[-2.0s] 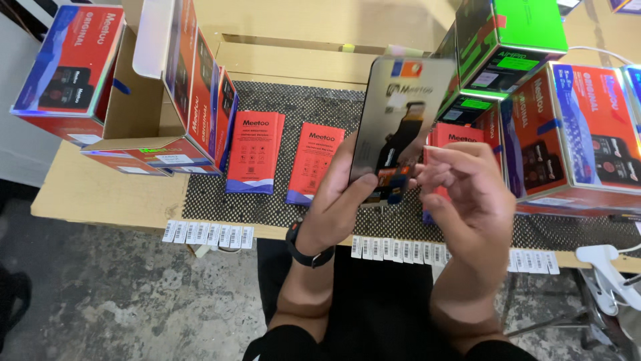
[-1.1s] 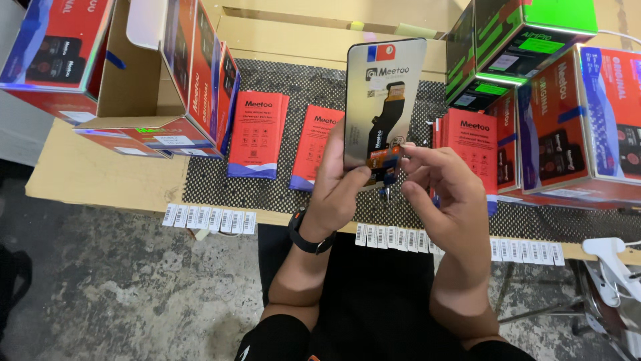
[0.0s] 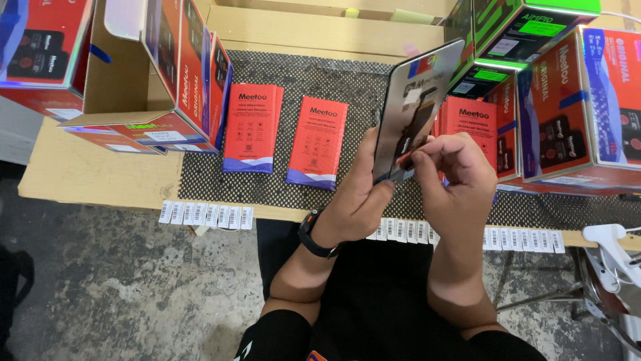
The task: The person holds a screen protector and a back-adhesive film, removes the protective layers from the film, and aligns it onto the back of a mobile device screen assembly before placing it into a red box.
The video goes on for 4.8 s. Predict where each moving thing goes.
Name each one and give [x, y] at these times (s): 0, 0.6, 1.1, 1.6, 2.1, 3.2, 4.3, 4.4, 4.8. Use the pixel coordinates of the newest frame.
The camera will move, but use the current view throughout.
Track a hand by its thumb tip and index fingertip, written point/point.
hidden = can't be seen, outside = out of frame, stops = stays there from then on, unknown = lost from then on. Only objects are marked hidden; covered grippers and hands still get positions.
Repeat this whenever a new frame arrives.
phone screen assembly with flex cable: [414, 115] [408, 109] [391, 101] [344, 95] [335, 100] [333, 104] [350, 100] [358, 102] [368, 102]
left hand: [389, 180]/[390, 124] [390, 172]/[388, 112] [382, 170]/[368, 104] [356, 164]/[308, 78] [353, 170]/[295, 83] [357, 174]/[295, 90] [363, 184]/[300, 100] [367, 183]/[308, 98] [374, 187]/[313, 99]
right hand: [415, 149]/[423, 148] [415, 151]/[419, 154] [412, 157]/[411, 161] [412, 199]/[418, 200] [383, 192]/[372, 181] [388, 190]/[388, 183] [386, 183]/[392, 176] [390, 181]/[398, 178] [396, 178]/[397, 175]

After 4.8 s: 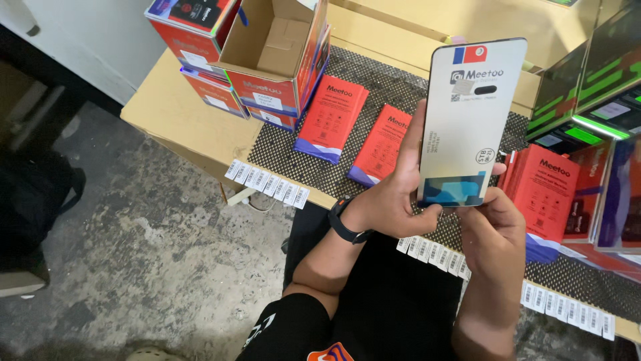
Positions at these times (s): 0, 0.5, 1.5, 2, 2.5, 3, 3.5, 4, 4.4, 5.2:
phone screen assembly with flex cable: [467, 125] [462, 124] [446, 115] [437, 111] [434, 113] [437, 114] [424, 108] [424, 109] [408, 101] [417, 98]
left hand: [449, 205]/[424, 107] [444, 200]/[420, 103] [438, 191]/[406, 94] [425, 188]/[403, 91] [422, 188]/[398, 92] [420, 189]/[401, 93] [413, 187]/[389, 91] [411, 187]/[389, 92] [407, 172]/[377, 76] [416, 164]/[383, 80]
right hand: [462, 206]/[466, 203] [458, 208]/[468, 201] [451, 206]/[465, 202] [456, 208]/[464, 203] [451, 221]/[444, 205] [450, 222]/[441, 203] [453, 217]/[448, 205] [458, 219]/[446, 212] [437, 226]/[424, 222] [445, 263]/[441, 253]

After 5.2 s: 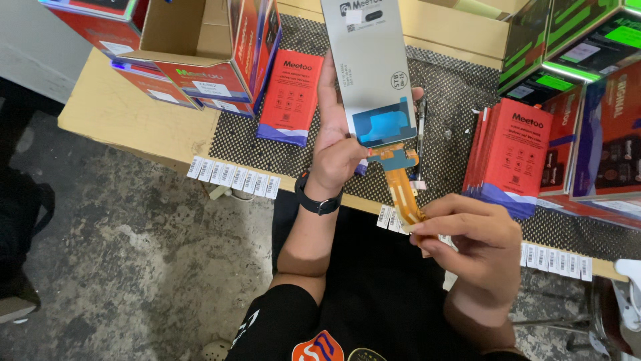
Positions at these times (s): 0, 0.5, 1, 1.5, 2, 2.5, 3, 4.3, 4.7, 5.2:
phone screen assembly with flex cable: [372, 66] [410, 78] [418, 81] [455, 100] [472, 121] [473, 119] [462, 111] [437, 89] [405, 79] [422, 86]
left hand: [381, 140]/[335, 49] [406, 162]/[370, 63] [420, 158]/[378, 65] [415, 171]/[417, 81] [421, 188]/[429, 101] [424, 188]/[428, 98] [420, 181]/[422, 94] [421, 165]/[398, 79] [411, 145]/[381, 65] [419, 152]/[387, 74]
right hand: [420, 240]/[416, 230] [428, 217]/[436, 181] [428, 203]/[442, 176] [479, 131]/[483, 122] [479, 121]/[508, 114] [481, 129]/[516, 113] [446, 158]/[459, 135] [440, 161]/[455, 129] [404, 167]/[473, 106] [413, 169]/[477, 122]

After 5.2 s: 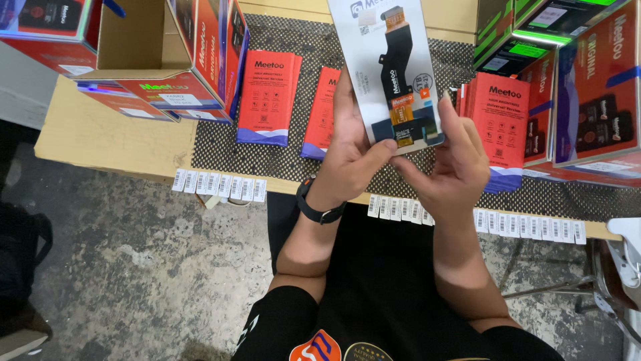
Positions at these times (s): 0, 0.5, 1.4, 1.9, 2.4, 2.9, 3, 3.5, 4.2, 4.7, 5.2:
phone screen assembly with flex cable: [388, 70] [412, 73] [502, 188] [493, 176] [476, 109] [493, 105] [495, 107] [479, 116] [412, 169] [392, 193] [397, 196]
left hand: [392, 138]/[351, 62] [406, 144]/[384, 61] [424, 234]/[464, 153] [418, 228]/[456, 153] [429, 175]/[445, 99] [455, 182]/[491, 162] [458, 184]/[492, 173] [450, 220]/[471, 209] [417, 170]/[420, 154] [386, 162]/[388, 145] [382, 173]/[387, 159]
right hand: [391, 156]/[447, 100] [454, 148]/[455, 135] [626, 175]/[616, 161] [605, 160]/[586, 131] [482, 114]/[541, 65] [496, 108]/[497, 64] [497, 106]/[490, 63] [479, 116]/[478, 68] [419, 159]/[423, 95] [398, 194]/[397, 127] [392, 201]/[398, 132]

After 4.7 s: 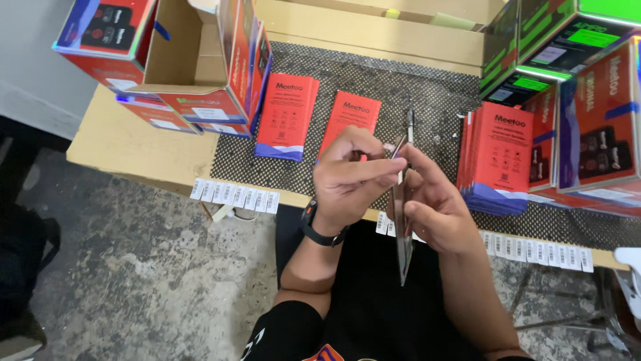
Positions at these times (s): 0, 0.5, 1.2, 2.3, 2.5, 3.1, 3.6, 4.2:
phone screen assembly with flex cable: [402, 209] [406, 211] [413, 213] [421, 196] [426, 195] [435, 187] stops
left hand: [399, 178]/[400, 163] [394, 188]/[398, 176] [403, 204]/[401, 196] [413, 184]/[402, 149] [412, 179]/[408, 156] [416, 174]/[409, 163] [407, 170]/[400, 154] [407, 172]/[400, 161]
right hand: [407, 211]/[408, 148] [401, 218]/[408, 153] [411, 220]/[423, 151] [425, 201]/[461, 137] [427, 203]/[464, 140] [432, 196]/[488, 138] [428, 201]/[493, 144] [429, 203]/[492, 145]

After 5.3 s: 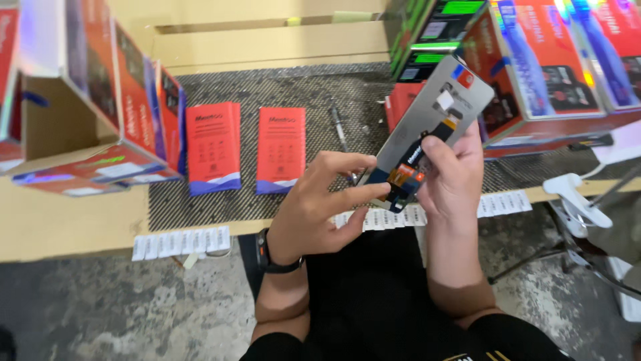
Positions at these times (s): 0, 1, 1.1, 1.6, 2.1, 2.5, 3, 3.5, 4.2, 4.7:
phone screen assembly with flex cable: [429, 133] [388, 111] [393, 116] [400, 104] [343, 77] [341, 94] [336, 117] [343, 129] [349, 134] [361, 113]
clear Meetoo printed protective film: hidden [388, 113] [393, 118] [401, 112] [350, 158] [383, 200] [371, 210] [365, 207] [367, 205] [361, 195]
left hand: [370, 202]/[387, 186] [349, 165]/[357, 154] [354, 179]/[359, 165] [375, 187]/[377, 174] [338, 163]/[332, 146] [309, 192]/[306, 175] [300, 197]/[300, 183] [296, 197]/[299, 182] [300, 194]/[305, 174] [286, 162]/[267, 139]
right hand: [422, 138]/[447, 101] [464, 85]/[473, 75] [471, 81]/[478, 75] [457, 69]/[465, 75] [387, 206]/[389, 203] [473, 197]/[463, 191] [462, 188]/[451, 188] [452, 183]/[444, 180] [450, 179]/[442, 177] [446, 184]/[441, 180]

